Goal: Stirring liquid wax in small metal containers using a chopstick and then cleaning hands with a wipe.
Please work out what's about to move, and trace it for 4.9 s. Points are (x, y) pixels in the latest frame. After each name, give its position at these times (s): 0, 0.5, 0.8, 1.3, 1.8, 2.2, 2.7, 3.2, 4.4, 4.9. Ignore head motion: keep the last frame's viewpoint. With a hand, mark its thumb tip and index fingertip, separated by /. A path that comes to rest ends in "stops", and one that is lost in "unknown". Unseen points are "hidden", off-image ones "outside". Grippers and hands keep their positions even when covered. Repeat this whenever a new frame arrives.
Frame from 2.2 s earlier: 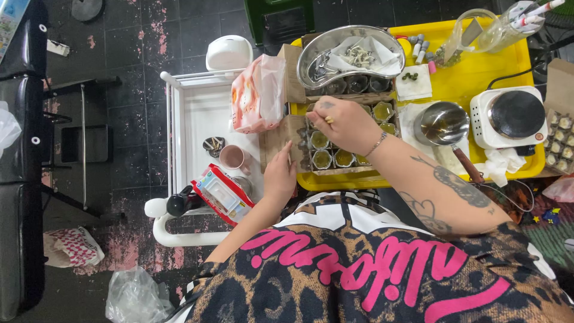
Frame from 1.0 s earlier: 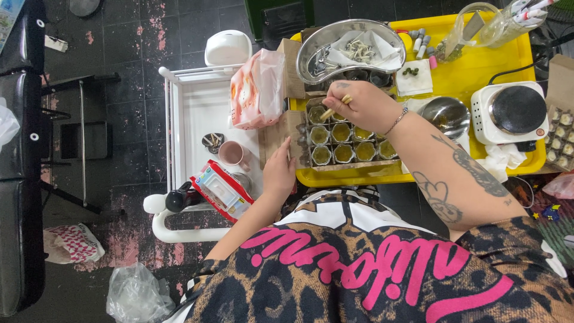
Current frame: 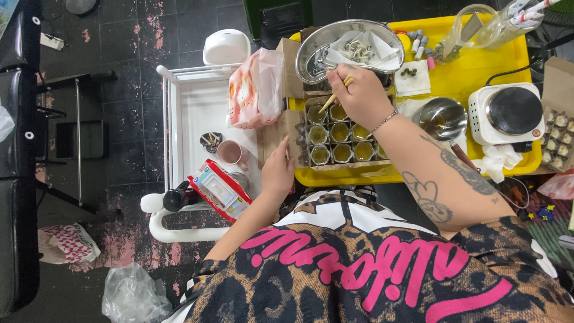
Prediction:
pair of wooden chopsticks: (335, 96) (345, 128) (340, 123) (335, 124) (333, 127) (333, 121) (335, 118) (328, 115) (328, 130) (339, 132)
right hand: (328, 73)/(339, 89) (343, 118)/(349, 124) (335, 110)/(342, 119) (328, 112)/(337, 120) (324, 117)/(332, 121) (324, 111)/(333, 116) (327, 104)/(336, 111) (315, 105)/(323, 109) (310, 134)/(318, 130) (333, 131)/(338, 129)

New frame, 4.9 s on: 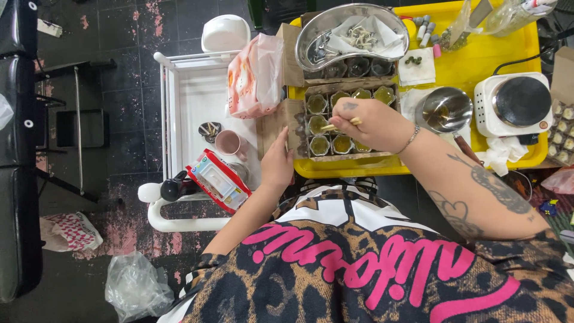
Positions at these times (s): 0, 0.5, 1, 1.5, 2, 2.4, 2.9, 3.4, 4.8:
pair of wooden chopsticks: (340, 125) (335, 119) (341, 125) (336, 135) (337, 132) (338, 136) (341, 137) (348, 135) (336, 144)
right hand: (333, 123)/(339, 122) (322, 116)/(329, 117) (337, 113)/(345, 121) (328, 126)/(336, 129) (328, 124)/(336, 129) (330, 125)/(338, 129) (334, 123)/(341, 130) (345, 116)/(352, 129) (329, 134)/(340, 141)

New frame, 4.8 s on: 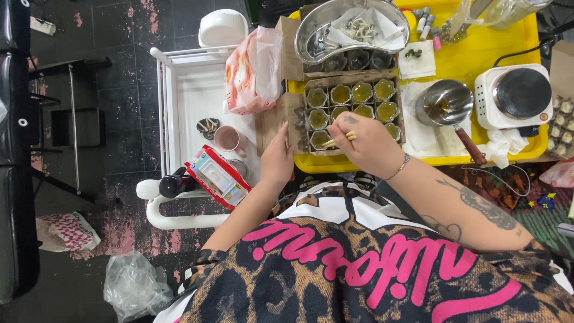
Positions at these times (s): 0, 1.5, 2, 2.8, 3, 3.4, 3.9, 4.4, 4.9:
pair of wooden chopsticks: (338, 140) (324, 131) (327, 125) (327, 130) (329, 128) (328, 129) (334, 126) (343, 125) (368, 131)
right hand: (331, 130)/(342, 137) (304, 136)/(313, 134) (311, 126)/(319, 124) (308, 133)/(315, 132) (312, 129)/(319, 127) (314, 126)/(321, 127) (324, 120)/(337, 122) (338, 109)/(347, 119) (362, 124)/(372, 129)

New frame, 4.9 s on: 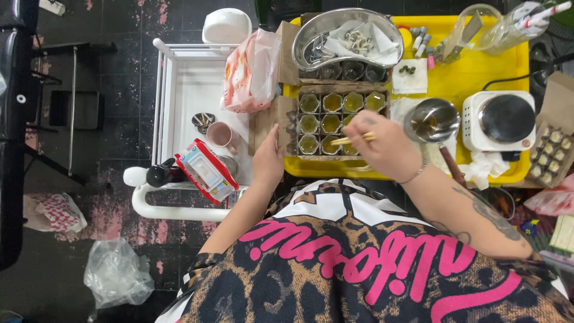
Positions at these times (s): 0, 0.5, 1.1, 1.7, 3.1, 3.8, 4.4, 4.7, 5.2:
right hand: (347, 132)/(357, 138) (351, 131)/(357, 142) (342, 144)/(351, 147) (344, 134)/(353, 135) (345, 146)/(351, 143) (339, 153)/(346, 150) (346, 137)/(354, 136) (342, 155)/(351, 152) (327, 148)/(337, 144)

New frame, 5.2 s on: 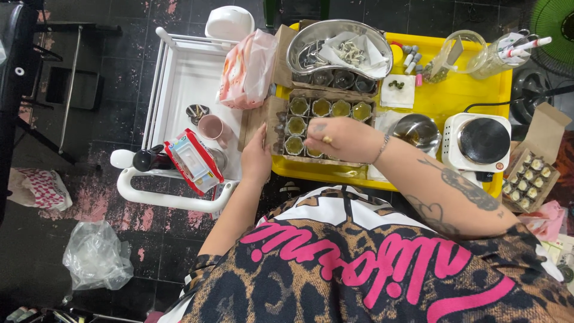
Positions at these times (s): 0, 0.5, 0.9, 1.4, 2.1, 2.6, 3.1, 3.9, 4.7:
pair of wooden chopsticks: (325, 141) (342, 137) (360, 144) (361, 145) (363, 143) (362, 130) (328, 115) (338, 123) (325, 108)
right hand: (307, 145)/(318, 143) (338, 129)/(345, 134) (358, 138)/(365, 145) (360, 129)/(364, 143) (361, 133)/(368, 141) (362, 121)/(367, 129) (322, 104)/(331, 113) (332, 115)/(337, 118) (318, 101)/(325, 105)

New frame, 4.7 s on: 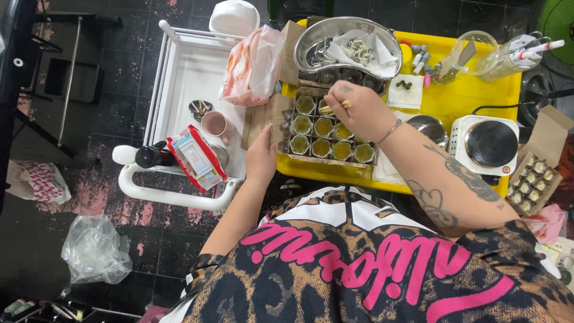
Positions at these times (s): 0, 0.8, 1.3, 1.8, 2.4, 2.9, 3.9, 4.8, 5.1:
pair of wooden chopsticks: (335, 108) (341, 98) (339, 102) (370, 102) (367, 103) (368, 110) (378, 123) (379, 119) (386, 117)
right hand: (328, 100)/(334, 105) (334, 88)/(344, 96) (335, 92)/(341, 100) (370, 88)/(373, 101) (362, 94)/(370, 105) (363, 100)/(370, 108) (382, 108)/(380, 119) (388, 107)/(384, 116) (399, 99)/(393, 113)

